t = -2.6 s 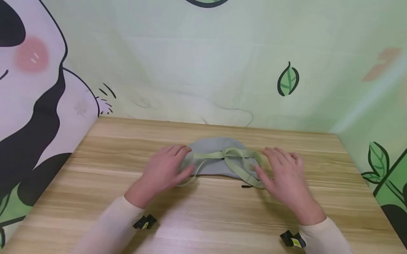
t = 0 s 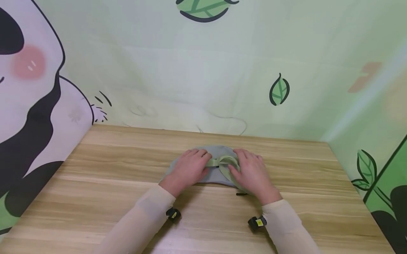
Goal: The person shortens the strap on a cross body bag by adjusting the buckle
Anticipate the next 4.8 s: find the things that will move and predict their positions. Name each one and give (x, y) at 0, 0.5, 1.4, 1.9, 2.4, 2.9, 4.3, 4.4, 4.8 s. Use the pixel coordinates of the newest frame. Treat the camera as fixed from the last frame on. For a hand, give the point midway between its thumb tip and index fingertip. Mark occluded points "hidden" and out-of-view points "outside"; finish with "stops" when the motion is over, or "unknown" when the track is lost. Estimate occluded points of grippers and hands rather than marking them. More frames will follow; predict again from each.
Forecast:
left hand: (206, 160) (203, 160) (203, 160) (203, 160) (207, 164) (213, 170) (209, 167) stops
right hand: (227, 156) (228, 158) (225, 161) (220, 165) stops

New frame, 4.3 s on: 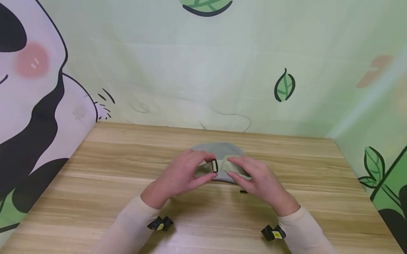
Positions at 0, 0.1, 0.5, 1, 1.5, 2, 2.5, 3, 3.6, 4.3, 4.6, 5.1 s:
right hand: (224, 164) (225, 165) (224, 164) (224, 167) (220, 167) (223, 169) (223, 171) (220, 171) (221, 169) (222, 172) (218, 173) (223, 171)

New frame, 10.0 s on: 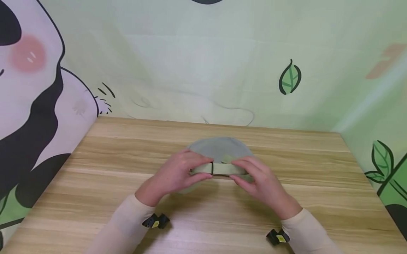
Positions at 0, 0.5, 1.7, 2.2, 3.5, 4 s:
right hand: (226, 166) (225, 168) (224, 168) (220, 170) (215, 170) (214, 171)

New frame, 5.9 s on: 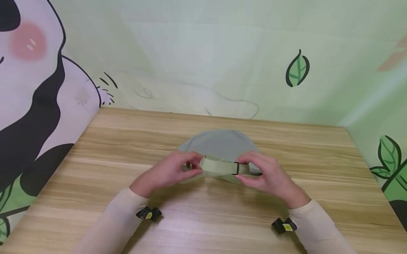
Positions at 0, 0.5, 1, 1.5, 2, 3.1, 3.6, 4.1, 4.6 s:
left hand: (201, 165) (196, 166) (188, 168) (185, 169) (204, 168) (198, 169) (187, 167) (178, 166) (171, 166)
right hand: (232, 167) (232, 168) (237, 169) (238, 168) (231, 166) (236, 169) (240, 169) (242, 168) (243, 168)

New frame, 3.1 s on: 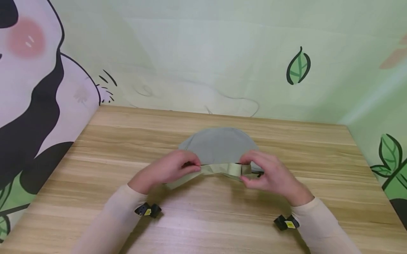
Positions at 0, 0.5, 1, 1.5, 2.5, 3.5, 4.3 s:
left hand: (198, 167) (187, 166) (178, 164) (171, 165) (184, 163) (221, 167) (215, 168)
right hand: (236, 168) (240, 167) (242, 166) (243, 166) (237, 166) (225, 164) (231, 167)

